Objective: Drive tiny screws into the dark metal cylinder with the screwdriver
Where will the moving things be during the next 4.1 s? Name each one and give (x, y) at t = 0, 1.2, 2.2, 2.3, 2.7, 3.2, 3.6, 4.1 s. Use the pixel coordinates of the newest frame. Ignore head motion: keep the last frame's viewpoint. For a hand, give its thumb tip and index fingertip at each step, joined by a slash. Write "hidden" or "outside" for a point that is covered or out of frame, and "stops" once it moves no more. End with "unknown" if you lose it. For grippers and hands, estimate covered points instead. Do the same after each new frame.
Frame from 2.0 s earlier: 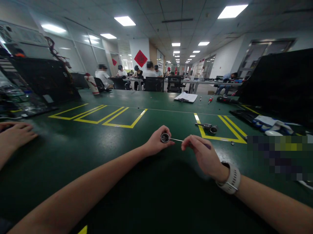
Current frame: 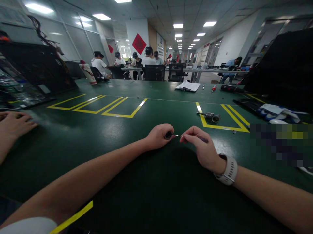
dark metal cylinder: (168, 135) (167, 138) (168, 140) (168, 140) (168, 139) (168, 142) (168, 139) (167, 135)
left hand: (174, 137)/(171, 138) (173, 138)/(170, 140) (175, 142)/(170, 142) (175, 142)/(170, 142) (175, 142)/(171, 141) (176, 146)/(172, 144) (176, 144)/(172, 141) (175, 140)/(171, 136)
right hand: (184, 135)/(183, 139) (187, 134)/(187, 138) (189, 135)/(190, 138) (189, 135)/(190, 138) (189, 137)/(190, 140) (188, 138)/(188, 141) (195, 132)/(197, 135) (181, 139)/(180, 142)

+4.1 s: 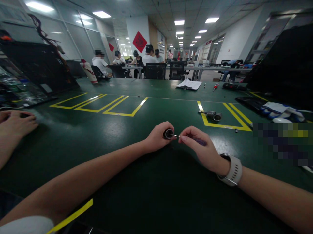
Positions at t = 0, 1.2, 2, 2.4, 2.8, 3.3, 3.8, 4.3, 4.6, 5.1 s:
purple-handled screwdriver: (190, 139) (185, 136) (183, 134) (189, 140) (184, 132) (191, 138) (187, 133) stops
right hand: (182, 138)/(181, 141) (187, 134)/(187, 138) (187, 131)/(187, 135) (181, 140)/(181, 143) (187, 129)/(187, 133) (182, 138)/(182, 143) (189, 130)/(189, 133) (187, 130)/(188, 133) (186, 131)/(186, 134) (187, 132)/(188, 135)

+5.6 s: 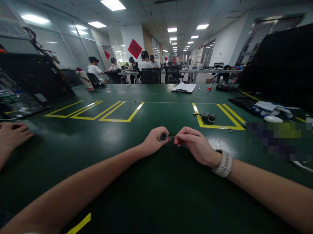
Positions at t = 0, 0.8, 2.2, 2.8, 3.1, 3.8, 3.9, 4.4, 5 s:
dark metal cylinder: (162, 137) (162, 136) (164, 139) (164, 140) (164, 138) (152, 123) (151, 123) (155, 124) (166, 143)
purple-handled screwdriver: (177, 137) (176, 137) (178, 138) (181, 138) (183, 138) (167, 147) (165, 161) (191, 196) (209, 161)
left hand: (170, 139)/(166, 140) (166, 136)/(165, 138) (169, 140)/(167, 141) (170, 141)/(167, 142) (169, 140)/(166, 141) (161, 123)/(155, 125) (161, 123)/(154, 124) (168, 125)/(160, 128) (170, 148)/(173, 140)
right hand: (179, 136)/(180, 138) (178, 137)/(179, 139) (180, 137)/(180, 139) (183, 135)/(185, 137) (185, 134)/(187, 136) (163, 155)/(156, 151) (161, 168)/(153, 163) (197, 210)/(182, 206) (196, 148)/(203, 170)

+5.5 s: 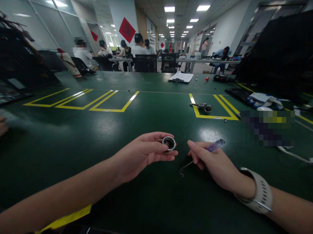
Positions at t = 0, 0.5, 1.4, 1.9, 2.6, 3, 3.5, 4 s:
dark metal cylinder: (168, 144) (169, 147) (171, 153) (170, 154) (171, 148) (173, 147) (175, 153) (173, 155)
purple-handled screwdriver: (204, 153) (207, 149) (207, 192) (211, 190) (206, 158) (212, 176) (216, 187) (211, 191)
tiny black screw: (181, 169) (180, 160) hidden hidden hidden hidden hidden hidden
tiny black screw: (182, 175) (182, 175) hidden hidden (183, 175) (181, 167) hidden hidden
left hand: (171, 148)/(174, 138) (173, 149)/(176, 140) (178, 156)/(180, 146) (176, 153)/(179, 146) (177, 153)/(174, 141) (178, 151)/(175, 141) (180, 156)/(181, 145) (177, 154)/(182, 147)
right hand: (188, 144)/(195, 165) (197, 136)/(199, 156) (182, 178)/(187, 186) (186, 173)/(191, 187) (187, 150)/(198, 170) (190, 162)/(198, 182) (194, 170)/(194, 180) (187, 173)/(192, 183)

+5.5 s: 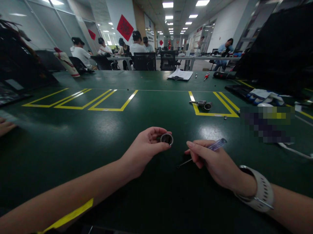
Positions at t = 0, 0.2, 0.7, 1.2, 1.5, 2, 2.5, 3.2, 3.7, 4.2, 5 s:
dark metal cylinder: (167, 139) (169, 139) (167, 137) (174, 146) (175, 150) (174, 152) (174, 152) (160, 120) (160, 113) (161, 117) (162, 118)
purple-handled screwdriver: (204, 151) (204, 152) (208, 173) (213, 183) (209, 183) (208, 188) (205, 188) (197, 136) (186, 116) (179, 124) (183, 121)
tiny black screw: (178, 167) (178, 166) (176, 161) hidden hidden hidden hidden hidden hidden hidden hidden
left hand: (173, 145)/(169, 133) (173, 145)/(171, 133) (170, 141)/(170, 130) (177, 149)/(177, 139) (178, 151)/(179, 141) (176, 151)/(180, 144) (176, 150)/(179, 144) (164, 127)/(164, 117) (169, 119)/(164, 114) (167, 119)/(163, 119) (168, 121)/(164, 121)
right hand: (189, 143)/(195, 162) (186, 145)/(193, 163) (188, 159)/(193, 176) (192, 165)/(192, 177) (187, 166)/(189, 177) (184, 169)/(188, 179) (183, 168)/(188, 180) (185, 133)/(179, 135) (180, 114)/(178, 116) (173, 126)/(170, 124) (176, 120)/(173, 124)

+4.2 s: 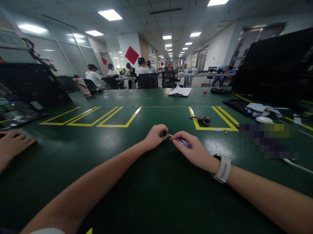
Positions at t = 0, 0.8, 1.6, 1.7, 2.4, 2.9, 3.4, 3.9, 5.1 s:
right hand: (174, 142)/(172, 141) (177, 137)/(175, 140) (176, 139)/(174, 142) (177, 138)/(174, 141) (177, 136)/(175, 140) (178, 135)/(176, 139) (180, 133)/(178, 137) (179, 135)/(176, 139) (183, 136)/(183, 140)

